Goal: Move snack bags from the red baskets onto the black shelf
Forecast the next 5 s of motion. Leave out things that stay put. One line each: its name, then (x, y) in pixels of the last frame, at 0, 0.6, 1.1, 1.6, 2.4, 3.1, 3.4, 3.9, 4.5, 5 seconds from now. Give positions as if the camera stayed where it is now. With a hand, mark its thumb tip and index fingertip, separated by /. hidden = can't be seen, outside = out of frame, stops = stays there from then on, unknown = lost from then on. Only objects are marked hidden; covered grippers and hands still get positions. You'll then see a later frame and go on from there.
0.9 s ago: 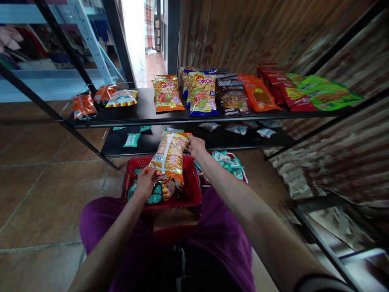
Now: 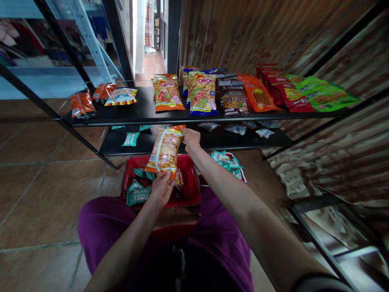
left hand: (170, 171)/(169, 169) (173, 171)/(171, 173) (176, 180)/(175, 177) (161, 162)/(162, 157) (166, 165)/(153, 154) (178, 177)/(172, 162) (181, 183)/(180, 169) (159, 164)/(163, 164) (162, 165)/(161, 161) (166, 172)/(162, 156)
right hand: (181, 129)/(180, 130) (173, 134)/(173, 137) (173, 136)/(175, 131) (172, 140)/(173, 134) (165, 156)/(168, 144) (170, 157)/(169, 150) (174, 152)/(168, 155) (179, 151)/(171, 152) (176, 164)/(175, 154) (178, 163)/(178, 154)

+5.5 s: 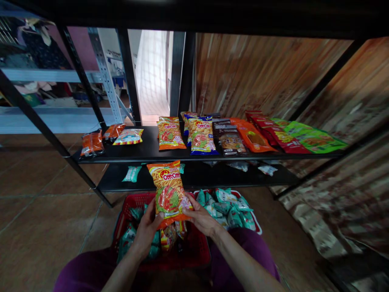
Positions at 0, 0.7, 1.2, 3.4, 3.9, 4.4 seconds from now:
orange OmOm snack bag: (170, 193) (170, 149) (172, 138) stops
left hand: (163, 210)/(160, 196) (165, 163)/(163, 152) (167, 147)/(165, 139) (167, 132)/(166, 130) stops
right hand: (183, 211)/(181, 193) (179, 160)/(179, 151) (179, 145)/(181, 137) (175, 131)/(175, 132) stops

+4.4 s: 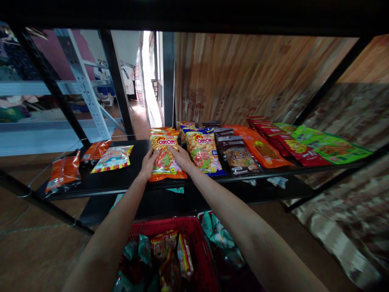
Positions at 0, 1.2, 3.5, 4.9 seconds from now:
left hand: (160, 151)/(160, 149) (159, 152)/(157, 150) (156, 149)/(155, 144) (146, 157)/(146, 154)
right hand: (169, 147)/(170, 147) (170, 149)/(174, 138) (169, 136)/(173, 135) (174, 153)/(180, 147)

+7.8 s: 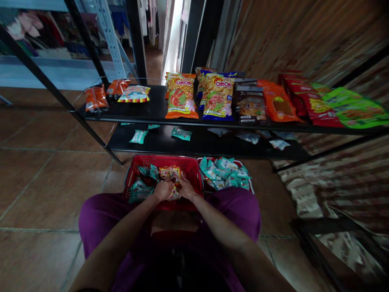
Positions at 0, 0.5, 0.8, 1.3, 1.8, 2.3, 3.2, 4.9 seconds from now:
snack bag with red-yellow striped edges: (174, 191) (174, 189) (173, 184) (175, 181) (175, 180) (174, 180) (177, 182) (174, 156)
left hand: (173, 185)/(174, 188) (166, 179)/(167, 174) (164, 173)/(165, 175) (171, 178)/(172, 173) (173, 177)/(171, 173) (169, 169)/(170, 167) (165, 157)/(165, 165) unknown
right hand: (179, 189)/(174, 179) (180, 182)/(180, 180) (180, 177)/(181, 179) (182, 173)/(184, 173) (183, 167)/(184, 165) (182, 166)/(184, 164) (183, 157)/(183, 155) (178, 173)/(184, 173)

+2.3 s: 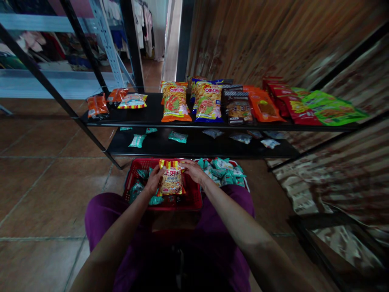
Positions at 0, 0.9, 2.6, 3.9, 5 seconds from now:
snack bag with red-yellow striped edges: (171, 178) (174, 178) (170, 155) (166, 156) (170, 160)
left hand: (166, 167)/(167, 167) (162, 156)/(162, 164) unknown
right hand: (178, 165)/(180, 163) (179, 156)/(179, 155) (174, 171)/(180, 171) (172, 168)/(173, 173) (169, 170)/(172, 171)

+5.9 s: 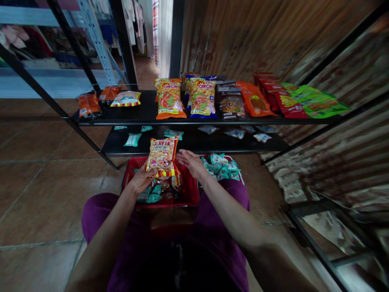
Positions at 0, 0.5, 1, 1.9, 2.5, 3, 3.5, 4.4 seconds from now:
left hand: (159, 170)/(157, 159) (159, 176)/(158, 161) (157, 170)/(155, 161) (169, 171)/(164, 164) (170, 174)/(164, 168) (171, 172)/(165, 167) (165, 173)/(166, 177) (164, 159)/(161, 152)
right hand: (180, 151)/(180, 152) (180, 142)/(181, 143) (182, 138)/(185, 139) (183, 138)/(184, 138) (182, 138)/(184, 140) (169, 152)/(172, 148) (171, 152)/(176, 147) (170, 153)/(169, 145)

